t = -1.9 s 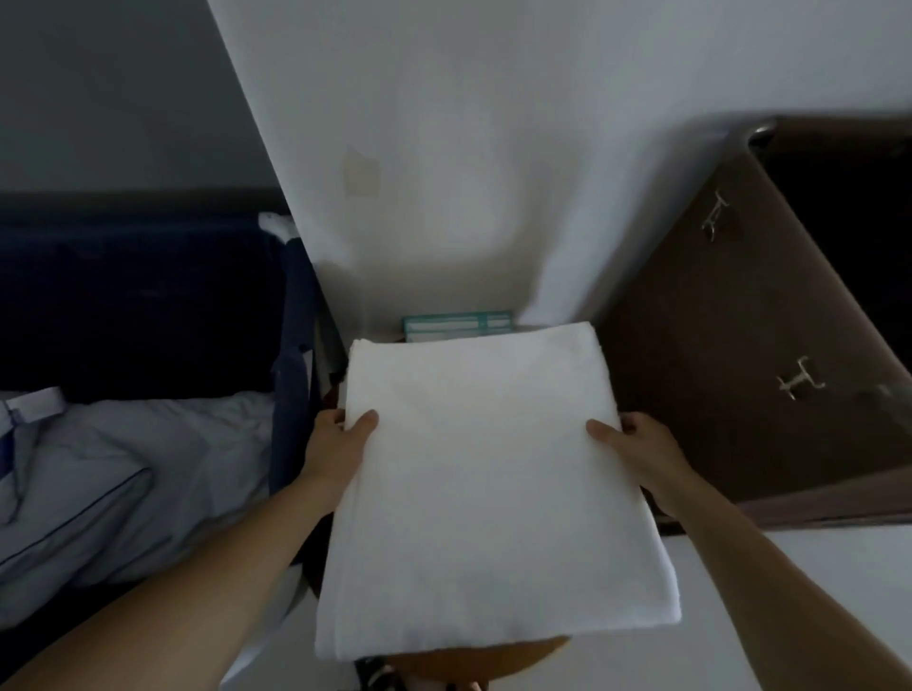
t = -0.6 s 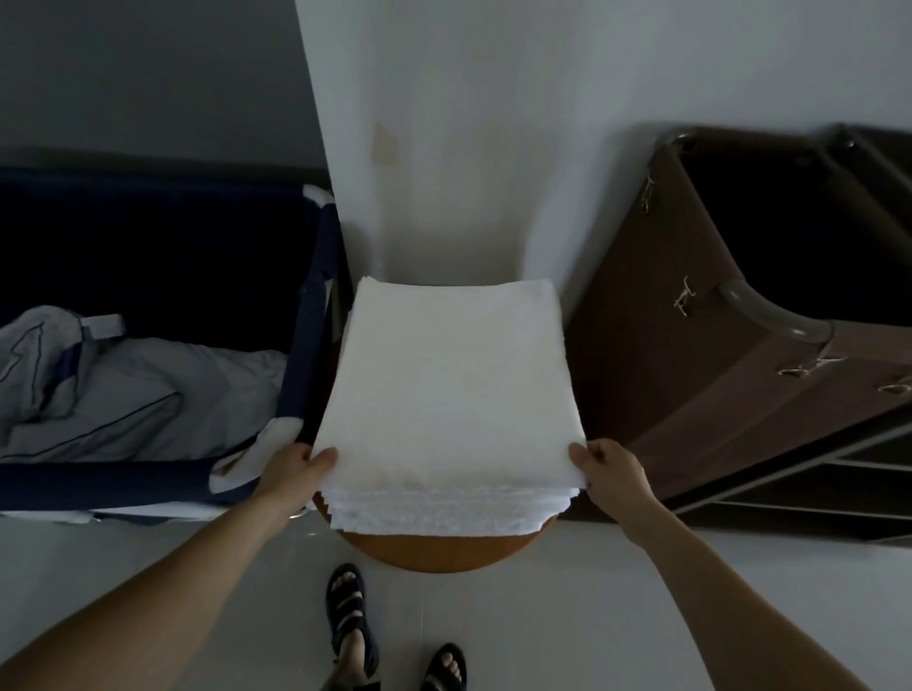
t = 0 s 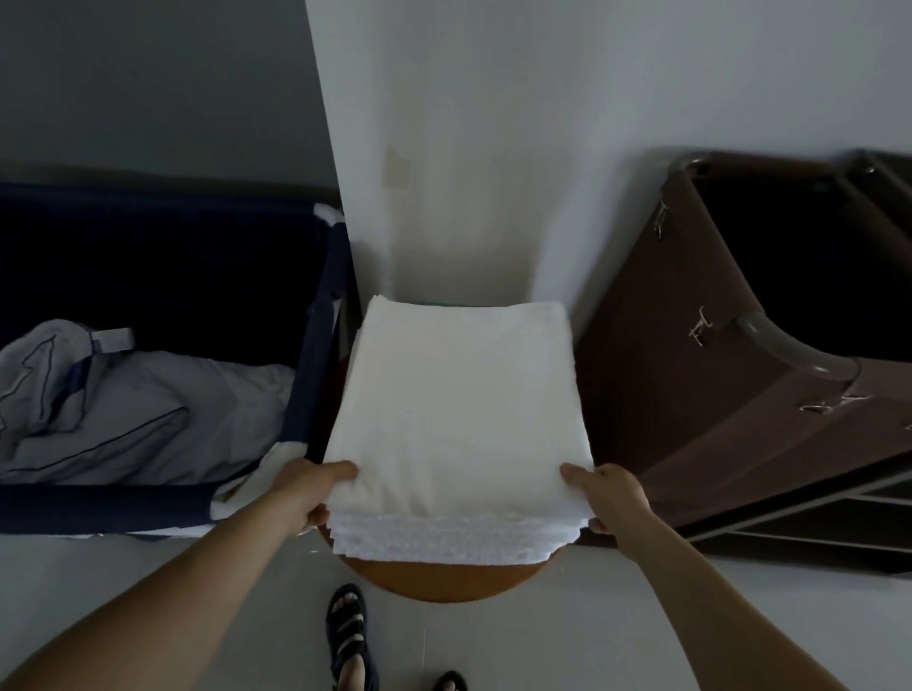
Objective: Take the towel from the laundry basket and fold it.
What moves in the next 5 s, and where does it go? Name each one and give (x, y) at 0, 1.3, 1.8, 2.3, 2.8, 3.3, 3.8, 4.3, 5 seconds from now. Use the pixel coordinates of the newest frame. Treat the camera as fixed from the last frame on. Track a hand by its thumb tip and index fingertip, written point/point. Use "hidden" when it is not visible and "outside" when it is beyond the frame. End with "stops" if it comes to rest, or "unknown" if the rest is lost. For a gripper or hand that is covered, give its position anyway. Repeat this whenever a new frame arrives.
left hand: (361, 470)/(342, 488) (351, 455)/(355, 462) (348, 450)/(338, 470) (356, 457)/(327, 443) (416, 444)/(403, 399) (391, 409)/(373, 367) (200, 352)/(180, 321) (168, 351)/(175, 338) (234, 394)/(233, 386)
right hand: (563, 468)/(579, 484) (556, 460)/(569, 472) (574, 446)/(584, 476) (569, 454)/(590, 453) (492, 454)/(513, 413) (470, 423)/(490, 381) (263, 351)/(283, 303) (210, 367)/(239, 332) (258, 427)/(279, 395)

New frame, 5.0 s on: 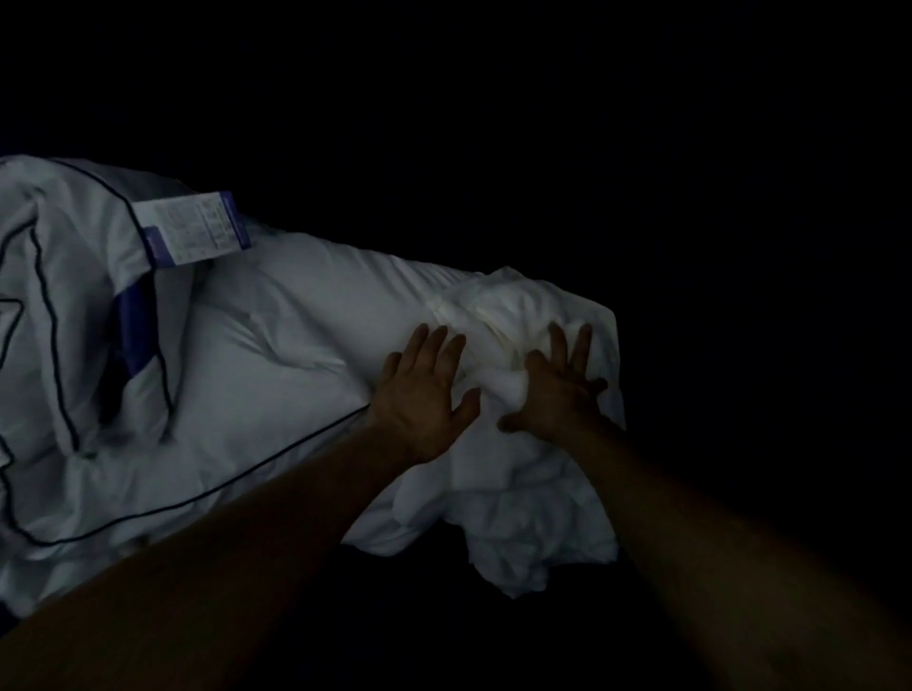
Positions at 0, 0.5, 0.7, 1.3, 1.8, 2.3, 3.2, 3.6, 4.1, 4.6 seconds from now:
white towel with yellow stain: (513, 442) (565, 546) outside hidden hidden hidden hidden hidden hidden hidden
left hand: (479, 391)/(454, 338) (568, 685)/(525, 376) unknown
right hand: (497, 426)/(526, 349) (588, 508)/(576, 443) unknown

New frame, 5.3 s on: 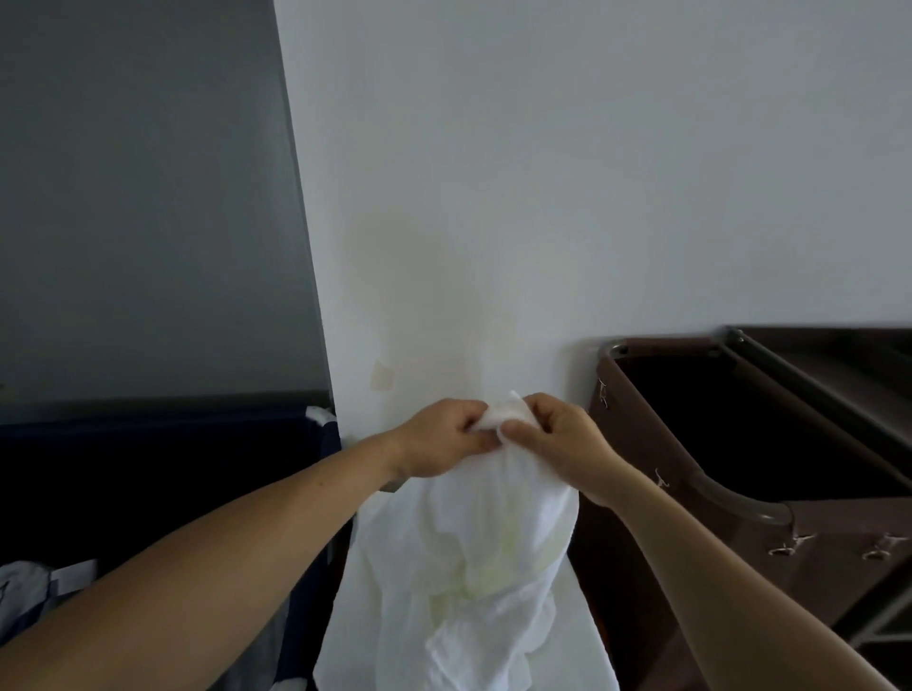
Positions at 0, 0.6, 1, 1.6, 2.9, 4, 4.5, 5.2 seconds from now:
white towel with yellow stain: (477, 549) (456, 510) (456, 509) (463, 530) (479, 541) (471, 512) (491, 501) (457, 532)
left hand: (507, 433)/(494, 434) (419, 362)/(421, 377) (423, 371)/(409, 381) (461, 395)/(462, 405) (471, 449)/(490, 450) (439, 423)/(413, 436) (452, 426)/(425, 433) (476, 401)/(468, 404)
right hand: (501, 426)/(506, 426) (532, 428)/(529, 424) (519, 395)/(527, 408) (488, 404)/(491, 414) (514, 374)/(506, 382) (555, 397)/(554, 382) (562, 393)/(572, 391) (519, 429)/(521, 414)

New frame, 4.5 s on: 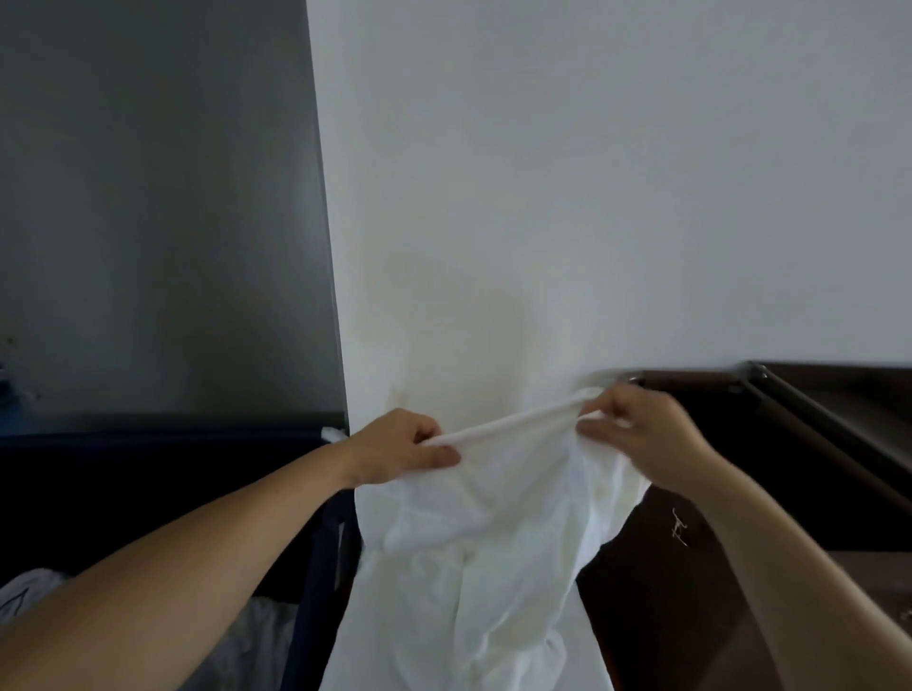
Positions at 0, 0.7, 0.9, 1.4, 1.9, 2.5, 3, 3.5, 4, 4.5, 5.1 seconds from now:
white towel with yellow stain: (499, 534) (463, 565) (466, 574) (523, 506) (517, 549) (491, 525) (492, 565) (489, 570) (430, 537) (449, 526) (459, 447)
left hand: (463, 455)/(436, 460) (486, 431)/(479, 434) (502, 435)/(504, 437) (414, 413)/(389, 424) (473, 424)/(458, 426) (409, 331)/(408, 332) (484, 401)/(501, 408) (493, 411)/(494, 415) (394, 316)/(403, 323) (373, 327)/(387, 328) (282, 230)/(292, 241)
right hand: (574, 426)/(584, 425) (529, 461)/(531, 446) (501, 502)/(500, 485) (621, 369)/(638, 374) (546, 437)/(555, 430) (543, 404)/(548, 393) (493, 410)/(493, 379) (489, 423)/(497, 391) (524, 450)/(505, 478) (512, 475)/(523, 473) (644, 261)/(646, 266)

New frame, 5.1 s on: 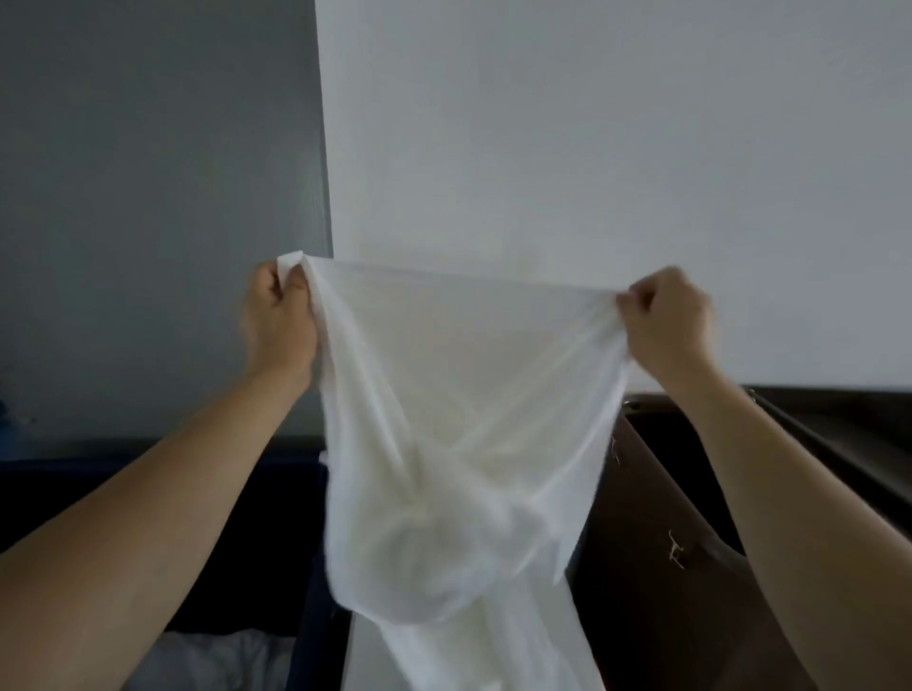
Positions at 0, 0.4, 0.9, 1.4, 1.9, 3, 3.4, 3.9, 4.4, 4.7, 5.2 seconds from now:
white towel with yellow stain: (463, 470) (452, 494) (459, 530) (448, 522) (439, 524) (424, 556) (444, 574) (456, 573) (476, 580) (494, 516) (512, 552)
left hand: (297, 264)/(307, 274) (329, 301)/(337, 314) (414, 284)/(421, 295) (416, 278)/(422, 294) (419, 312)/(425, 323) (449, 363)/(450, 372) (470, 395)/(471, 397) (428, 501)/(430, 512) (469, 496)/(453, 511) (366, 420)/(376, 423) (493, 530)/(487, 452)
right hand: (635, 293)/(637, 297) (656, 309)/(656, 321) (513, 472)/(533, 448) (499, 581)/(563, 606) (486, 472)/(481, 474) (448, 433)/(435, 431) (476, 414)/(479, 421) (491, 428)/(504, 424) (556, 426)/(573, 427) (672, 366)/(692, 362) (592, 352)/(622, 345)

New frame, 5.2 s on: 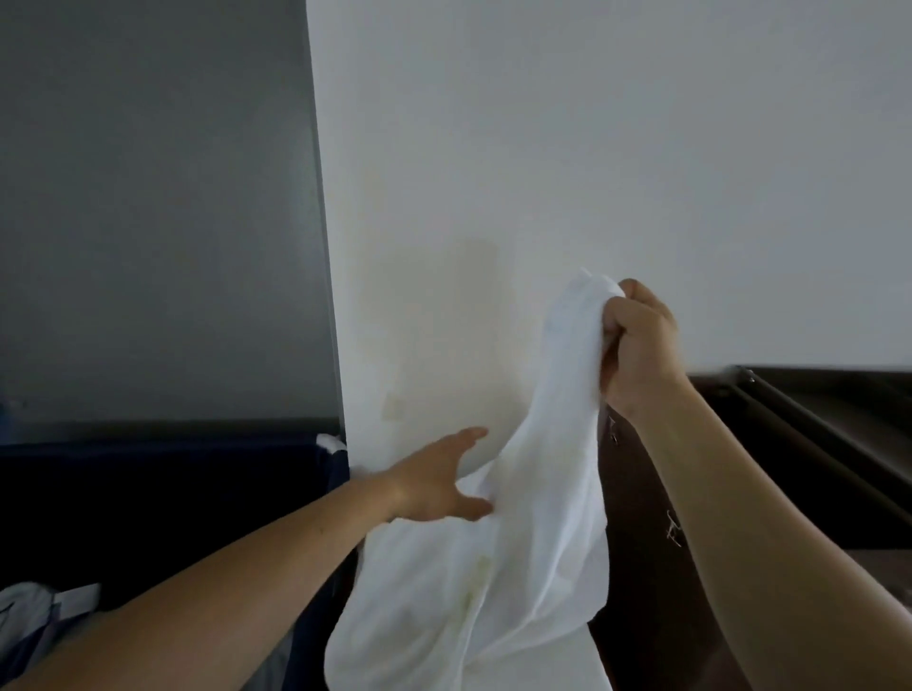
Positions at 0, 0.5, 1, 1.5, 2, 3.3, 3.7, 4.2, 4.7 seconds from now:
white towel with yellow stain: (513, 534) (515, 548) (517, 557) (492, 514) (512, 518) (505, 549) (496, 529) (470, 493) (457, 496)
left hand: (493, 512)/(487, 434) (522, 388)/(533, 363) (505, 389)/(529, 383) (460, 265)/(420, 300) (513, 337)/(516, 352) (532, 379)/(494, 395) (495, 322)/(489, 352) (481, 279)/(481, 303) (441, 275)/(440, 304)
right hand: (596, 332)/(628, 324) (519, 371)/(513, 359) (529, 377)/(522, 364) (559, 303)/(560, 321) (548, 315)/(554, 326) (522, 365)/(537, 365) (536, 390)/(544, 383) (510, 314)/(512, 335) (539, 407)/(542, 422)

